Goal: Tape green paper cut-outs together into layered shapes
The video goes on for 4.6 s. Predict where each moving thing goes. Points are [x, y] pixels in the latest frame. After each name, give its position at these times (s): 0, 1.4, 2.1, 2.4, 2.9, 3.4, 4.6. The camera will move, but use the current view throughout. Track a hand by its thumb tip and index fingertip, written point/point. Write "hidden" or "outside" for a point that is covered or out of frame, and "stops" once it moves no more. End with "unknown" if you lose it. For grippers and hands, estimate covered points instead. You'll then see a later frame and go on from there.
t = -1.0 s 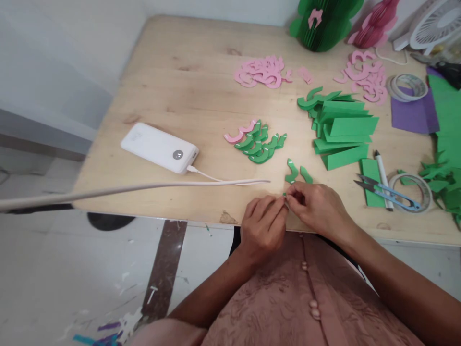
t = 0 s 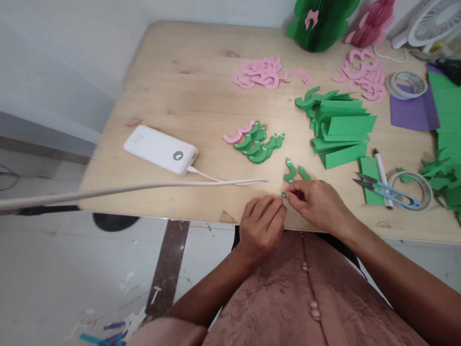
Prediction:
right hand: [290, 194]/[287, 201] [290, 192]/[291, 204] [291, 193]/[292, 206] [289, 193]/[293, 207] [289, 193]/[292, 210] [288, 192]/[292, 208] [301, 206]/[292, 198]

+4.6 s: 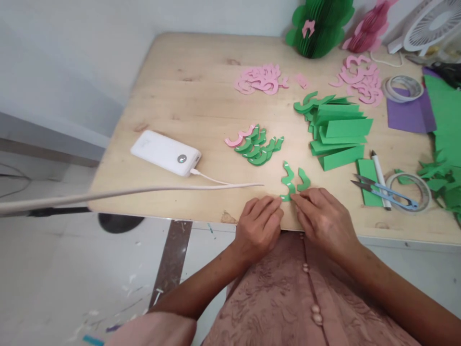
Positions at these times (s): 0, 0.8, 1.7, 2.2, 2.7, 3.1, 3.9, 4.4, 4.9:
left hand: [277, 219]/[285, 214] [279, 218]/[286, 214] [282, 220]/[287, 215] [273, 224]/[280, 220] [274, 225]/[281, 221] [281, 206]/[284, 204] [286, 205]/[286, 205] [284, 205]/[287, 204] [291, 208]/[292, 200]

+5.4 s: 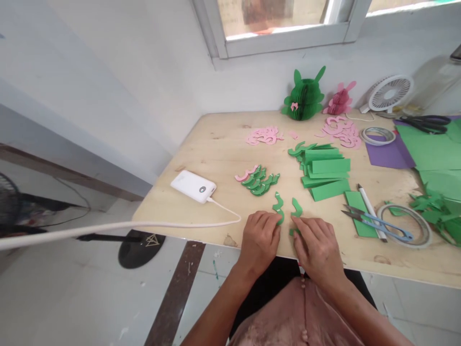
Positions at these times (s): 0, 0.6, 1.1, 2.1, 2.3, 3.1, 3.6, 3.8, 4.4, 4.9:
blue thread snips: [376, 223] [376, 223] [376, 223] [379, 225] [369, 224] [348, 255] [400, 252] [405, 241] [423, 241] [443, 246]
left hand: [278, 227]/[284, 221] [278, 224]/[280, 227] [277, 226]/[280, 225] [317, 267]/[330, 271] [325, 265]/[336, 271] [357, 254]/[352, 245] [357, 265]/[361, 248] [354, 267]/[359, 252] [348, 263]/[352, 252] [346, 256]/[350, 248]
right hand: [297, 235]/[290, 220] [310, 235]/[305, 236] [403, 231]/[402, 222] [388, 240]/[385, 227] [379, 240]/[375, 229] [354, 273]/[350, 254] [392, 254]/[386, 240] [401, 241]/[398, 235] [403, 235]/[402, 234] [402, 241]/[402, 241]

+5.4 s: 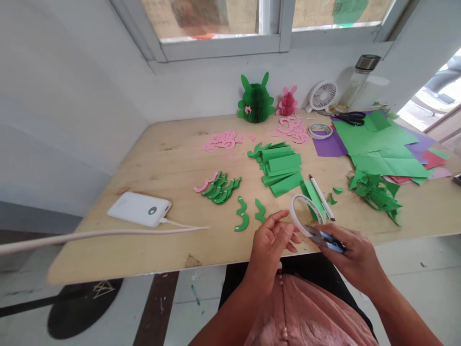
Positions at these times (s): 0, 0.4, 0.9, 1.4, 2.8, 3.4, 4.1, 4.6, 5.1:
blue thread snips: [327, 240] [329, 250] [335, 232] [333, 235] [318, 244] [319, 245] [317, 246] stops
thin white tape roll: [306, 215] [295, 224] [297, 229] [291, 230] [297, 242] [290, 251] [292, 254] stops
left hand: [294, 223]/[291, 214] [288, 231]/[285, 223] [286, 238]/[285, 231] [288, 245]/[269, 216] [305, 243]/[304, 234] [296, 256]/[297, 250] [297, 258]/[298, 253] stops
right hand: [316, 240]/[309, 238] [317, 245]/[309, 239] [318, 237]/[315, 244] [311, 244]/[310, 249] [319, 241]/[300, 248] [324, 249]/[311, 255] [322, 249]/[310, 263] stops

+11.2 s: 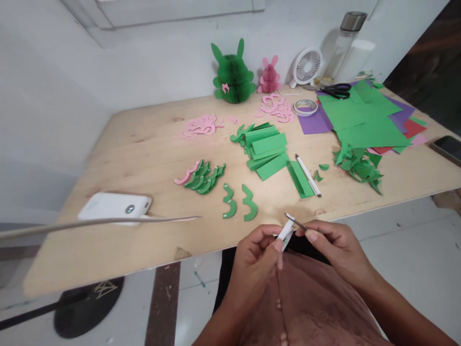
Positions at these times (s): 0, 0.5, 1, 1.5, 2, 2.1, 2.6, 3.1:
blue thread snips: [302, 227] [313, 222] [359, 206] [381, 209] [385, 212] [390, 214] [389, 213] [406, 218]
thin white tape roll: [283, 236] [285, 236] [301, 197] [314, 152] [323, 156] [328, 155] [331, 157] [358, 144]
left hand: [284, 240]/[285, 236] [284, 240]/[286, 235] [306, 205]/[308, 190] [329, 161]/[335, 157] [338, 163]/[344, 153] [346, 158]/[350, 148] [338, 159]/[341, 147] [363, 147]/[366, 131]
right hand: [304, 232]/[292, 237] [311, 228]/[302, 228] [355, 213]/[346, 208] [380, 216]/[369, 210] [385, 219]/[373, 214] [389, 221]/[378, 215] [389, 221]/[376, 215] [406, 226]/[391, 221]

